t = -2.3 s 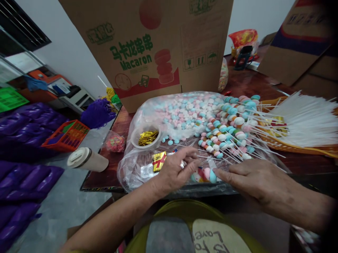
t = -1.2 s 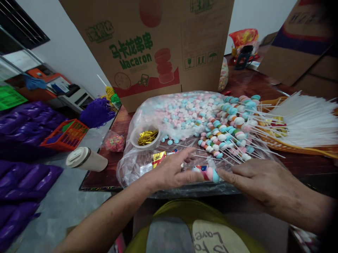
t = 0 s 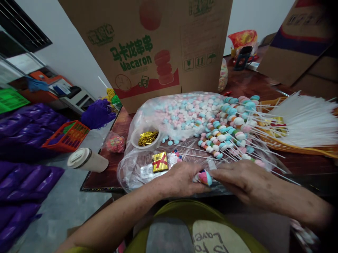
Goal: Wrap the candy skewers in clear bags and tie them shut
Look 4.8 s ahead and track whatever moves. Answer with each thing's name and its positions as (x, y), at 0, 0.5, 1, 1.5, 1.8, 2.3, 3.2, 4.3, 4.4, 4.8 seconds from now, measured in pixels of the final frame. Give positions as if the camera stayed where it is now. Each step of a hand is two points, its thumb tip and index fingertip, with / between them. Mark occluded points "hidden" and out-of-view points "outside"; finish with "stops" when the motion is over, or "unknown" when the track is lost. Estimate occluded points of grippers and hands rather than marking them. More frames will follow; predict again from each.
pastel candy skewer: (202, 178) (198, 177) (187, 174) (188, 172) (190, 174) (196, 182) (192, 179) (175, 181) (175, 179) (180, 171)
clear printed candy bag: (201, 178) (198, 177) (187, 174) (188, 172) (190, 174) (196, 182) (192, 179) (175, 181) (175, 179) (180, 171)
left hand: (209, 192)/(206, 181) (208, 184)/(205, 174) (190, 194)/(188, 185) (190, 182)/(179, 167) (195, 188)/(186, 168) (197, 191)/(184, 177) (207, 198)/(199, 185) (190, 171)/(190, 174) (194, 171)/(192, 173) (188, 152)/(190, 157)

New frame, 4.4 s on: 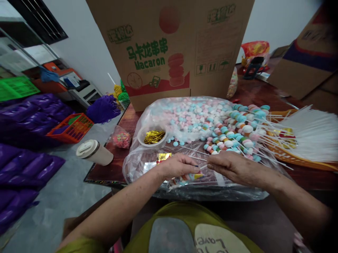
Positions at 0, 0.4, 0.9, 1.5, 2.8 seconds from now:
pastel candy skewer: (183, 179) (187, 171) (187, 172) (177, 180) (133, 170)
clear printed candy bag: (183, 179) (187, 171) (187, 172) (177, 180) (133, 170)
left hand: (202, 173)/(200, 175) (198, 153)/(198, 159) (193, 164)/(192, 172) (189, 167)/(192, 169) (134, 156)/(134, 157)
right hand: (210, 168)/(214, 174) (208, 156)/(202, 149) (193, 164)/(195, 168) (198, 158)/(194, 155) (148, 130)/(150, 131)

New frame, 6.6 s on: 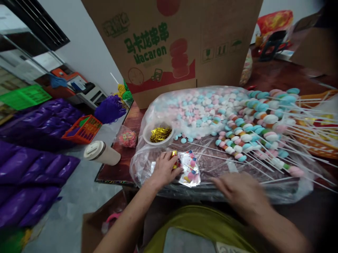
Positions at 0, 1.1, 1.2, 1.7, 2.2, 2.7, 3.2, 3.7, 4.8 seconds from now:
pastel candy skewer: hidden hidden hidden hidden (234, 150) (255, 154) (258, 161) hidden (225, 184)
clear printed candy bag: (186, 163) (210, 166) (207, 165) (201, 152) (198, 153) (202, 158) (206, 164) (209, 170) (210, 184)
left hand: (183, 169)/(181, 159) (205, 169)/(202, 172) (206, 168)/(203, 172) (195, 156)/(198, 162) (190, 157)/(196, 155) (193, 159)/(195, 167) (197, 163)/(190, 175) (201, 164)/(198, 172) (225, 211)/(221, 168)
right hand: (216, 180)/(228, 192) (215, 169)/(216, 173) (216, 167)/(218, 173) (259, 136)/(257, 141) (291, 164)/(267, 152) (311, 173)/(293, 157) (318, 179)/(307, 164) unknown

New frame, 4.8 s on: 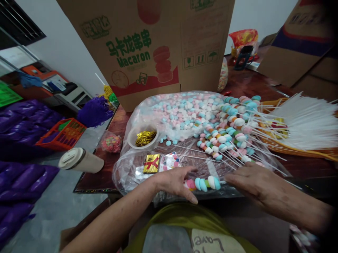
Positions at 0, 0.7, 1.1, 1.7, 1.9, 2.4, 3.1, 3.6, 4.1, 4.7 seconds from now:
pastel candy skewer: (201, 184) (197, 186) (196, 190) (192, 190) (186, 191) (193, 184) (193, 182) (189, 187) (181, 188) (184, 178)
clear printed candy bag: (188, 185) (185, 186) (184, 191) (189, 190) (180, 192) (190, 185) (193, 182) (189, 186) (181, 188) (184, 178)
left hand: (199, 209)/(199, 169) (180, 203)/(180, 193) (186, 216)/(182, 204) (201, 219)/(206, 189) (208, 215)/(211, 181) (187, 203)/(184, 192) (192, 177)/(189, 178) (192, 204)/(189, 192) (203, 193)/(202, 189) (187, 167)/(190, 168)

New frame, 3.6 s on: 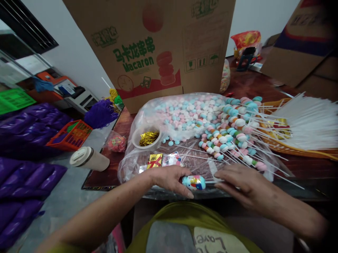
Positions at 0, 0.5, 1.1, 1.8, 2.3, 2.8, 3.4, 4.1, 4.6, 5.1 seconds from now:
pastel candy skewer: (189, 182) (182, 184) (185, 174) (172, 191) (148, 184) (128, 178) (130, 170) (131, 156) (125, 167) (123, 169)
clear printed candy bag: (189, 182) (182, 184) (185, 174) (174, 191) (149, 184) (128, 178) (130, 170) (131, 156) (125, 167) (123, 169)
left hand: (192, 198)/(189, 188) (203, 188)/(202, 186) (188, 164)/(191, 165) (183, 180)/(185, 185) (163, 181)/(163, 181) (128, 165)/(133, 168) (129, 156)/(133, 157) (130, 143)/(132, 141) (122, 154)/(126, 156) (122, 156)/(126, 157)
right hand: (221, 181)/(215, 181) (205, 171)/(192, 159) (194, 169)/(194, 158) (190, 160)/(188, 160) (172, 177)/(172, 185) (144, 135)/(147, 132) (148, 132)/(148, 134) (143, 134)/(144, 137) (143, 137)/(144, 134) (142, 137)/(144, 134)

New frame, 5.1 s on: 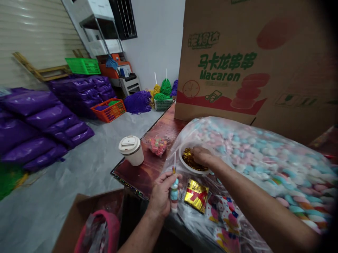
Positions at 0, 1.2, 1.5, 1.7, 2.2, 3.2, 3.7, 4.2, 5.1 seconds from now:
pastel candy skewer: (174, 193) (244, 232) (249, 242) outside outside (268, 234) hidden hidden hidden
clear printed candy bag: (174, 193) (244, 232) (249, 242) outside outside (268, 234) hidden hidden hidden
gold twist tie: hidden (245, 209) (254, 218) outside outside outside hidden hidden hidden
clear printed candy bag: hidden hidden hidden hidden hidden hidden (231, 218) (235, 222) outside
left hand: (178, 175)/(178, 176) (249, 217)/(249, 214) (267, 227)/(258, 231) outside/(272, 251) (252, 207)/(240, 203) (270, 252)/outside outside (238, 217)/(238, 214) outside
right hand: (188, 153)/(189, 150) (256, 216)/(259, 230) (261, 225)/(250, 217) outside (289, 242)/(274, 239) outside unknown

